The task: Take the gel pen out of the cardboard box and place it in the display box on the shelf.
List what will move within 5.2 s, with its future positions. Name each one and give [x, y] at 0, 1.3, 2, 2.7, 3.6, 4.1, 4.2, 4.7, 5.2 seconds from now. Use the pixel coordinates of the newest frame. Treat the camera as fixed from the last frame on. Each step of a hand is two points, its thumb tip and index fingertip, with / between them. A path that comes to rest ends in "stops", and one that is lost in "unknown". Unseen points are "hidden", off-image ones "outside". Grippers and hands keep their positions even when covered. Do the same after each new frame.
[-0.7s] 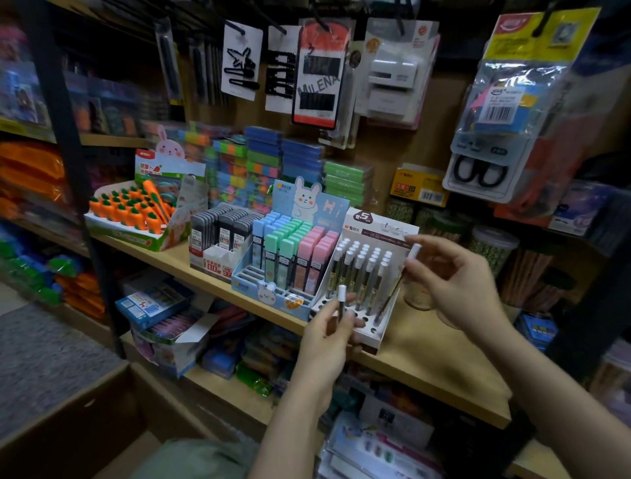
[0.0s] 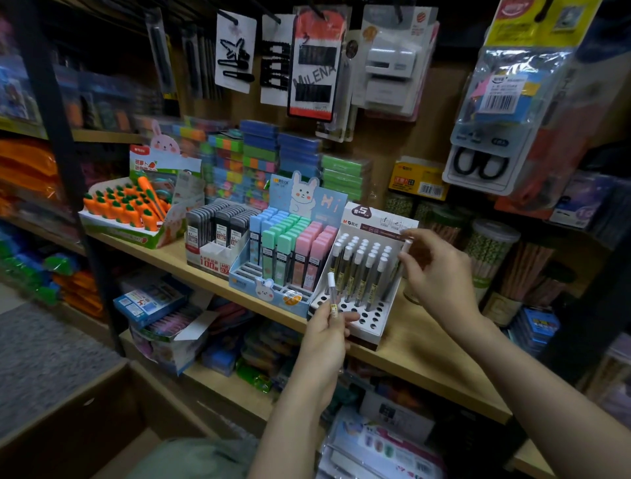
slim gel pen with white cap: [333, 296] [358, 286] [390, 278] [392, 277] hidden hidden hidden hidden hidden
left hand: [341, 308]/[352, 297] [363, 308]/[370, 295] [366, 312]/[344, 298] [366, 313]/[343, 301] [363, 254]/[367, 225] [349, 239]/[352, 208] [300, 216]/[303, 190] [230, 219]/[233, 197] [243, 215]/[250, 195]
right hand: [401, 254]/[403, 233] [392, 252]/[391, 239] [398, 256]/[403, 252] [403, 255]/[408, 255] [366, 264]/[368, 232] [361, 240]/[359, 215] [335, 224]/[334, 201] [252, 232]/[263, 203] [248, 216]/[263, 185]

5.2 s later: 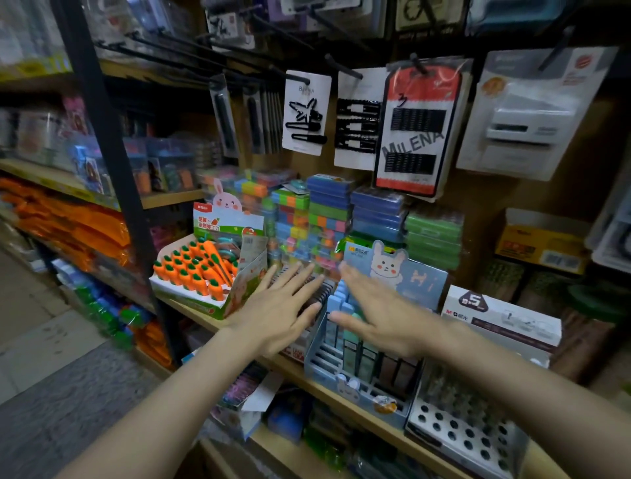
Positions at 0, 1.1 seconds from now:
left hand: [319, 300]/[323, 269] [433, 368]/[429, 321]
right hand: [331, 314]/[339, 262] [480, 387]/[468, 322]

